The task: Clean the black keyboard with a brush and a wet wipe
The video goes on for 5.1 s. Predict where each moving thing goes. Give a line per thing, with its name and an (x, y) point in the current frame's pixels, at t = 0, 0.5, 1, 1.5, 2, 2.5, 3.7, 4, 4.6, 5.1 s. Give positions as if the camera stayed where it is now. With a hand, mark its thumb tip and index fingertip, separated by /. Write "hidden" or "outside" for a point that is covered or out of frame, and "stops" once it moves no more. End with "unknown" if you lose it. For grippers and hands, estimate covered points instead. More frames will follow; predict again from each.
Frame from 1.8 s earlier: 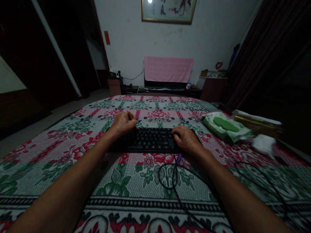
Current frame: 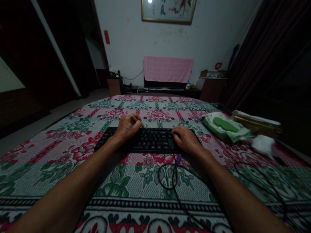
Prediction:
small wooden-handled brush: (137, 121) (140, 122) (145, 126) (151, 127) (149, 125) (148, 126) (153, 129) (150, 127) (153, 129) (153, 130)
left hand: (139, 121)/(141, 122) (142, 122)/(143, 122) (146, 124)/(147, 126) (152, 125)/(153, 128) (151, 126)/(152, 128) (150, 127)/(151, 130) (155, 131)/(158, 130) (154, 130)/(158, 129) (154, 132)/(159, 132) (159, 132)/(159, 131)

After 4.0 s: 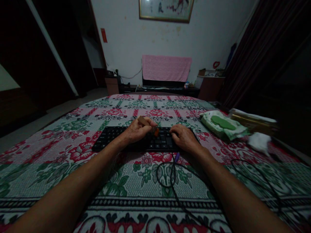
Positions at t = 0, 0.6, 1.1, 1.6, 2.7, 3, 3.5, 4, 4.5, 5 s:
small wooden-handled brush: (149, 126) (151, 128) (151, 129) (141, 122) (136, 120) (141, 121) (143, 122) (137, 120) (131, 118) (132, 118)
left hand: (152, 129)/(156, 128) (153, 131)/(157, 131) (157, 131)/(157, 130) (146, 123)/(145, 119) (140, 122)/(141, 122) (143, 123)/(145, 123) (148, 123)/(148, 126) (139, 122)/(139, 124) (134, 120)/(134, 122) (134, 119)/(135, 121)

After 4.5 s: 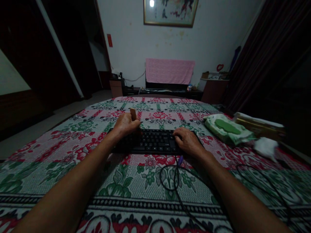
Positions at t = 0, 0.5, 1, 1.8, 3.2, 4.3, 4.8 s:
small wooden-handled brush: (135, 120) (136, 120) (135, 120) (141, 123) (138, 122) (136, 121) (131, 118)
left hand: (138, 123)/(138, 125) (138, 122)/(139, 124) (139, 122)/(139, 123) (145, 122)/(144, 121) (142, 122)/(142, 121) (139, 121)/(140, 121) (134, 120)/(135, 119)

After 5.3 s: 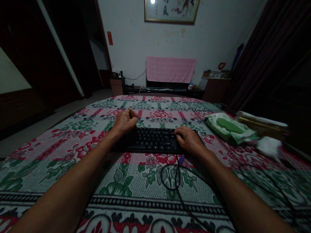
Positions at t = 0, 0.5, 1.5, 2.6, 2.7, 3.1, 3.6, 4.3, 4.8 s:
small wooden-handled brush: (132, 116) (131, 116) (139, 119) (137, 120) (134, 119) (139, 120) (141, 121) (146, 122) (148, 124)
left hand: (135, 119)/(137, 119) (134, 119)/(137, 118) (144, 120)/(144, 121) (141, 119)/(142, 122) (139, 118)/(140, 120) (144, 119)/(144, 121) (147, 120)/(146, 123) (151, 121)/(151, 125) (153, 123)/(153, 128)

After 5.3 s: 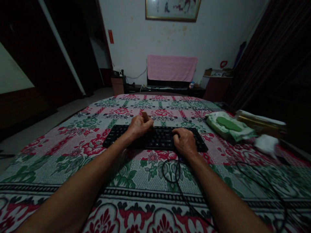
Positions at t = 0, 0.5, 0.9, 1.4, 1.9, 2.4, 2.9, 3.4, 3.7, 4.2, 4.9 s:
small wooden-handled brush: (148, 121) (155, 124) (153, 122) (148, 121) (141, 119) (151, 121) (148, 119) (148, 120) (155, 125) (155, 123) (157, 126)
left hand: (153, 121)/(153, 126) (160, 123)/(160, 128) (157, 122)/(157, 127) (151, 120)/(151, 126) (144, 120)/(143, 125) (155, 120)/(155, 126) (152, 120)/(151, 126) (152, 121)/(151, 127) (159, 124)/(159, 129) (158, 123)/(158, 130) (162, 126)/(162, 131)

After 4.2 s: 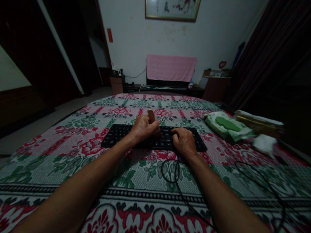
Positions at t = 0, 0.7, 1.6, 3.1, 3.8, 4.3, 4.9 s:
small wooden-handled brush: (154, 123) (156, 125) (144, 123) (152, 127) (151, 128) (154, 133) (154, 133)
left hand: (158, 122)/(158, 129) (161, 125)/(161, 131) (148, 123)/(148, 128) (155, 127)/(155, 134) (156, 129)/(154, 134) (157, 135)/(159, 134) (158, 135)/(161, 133)

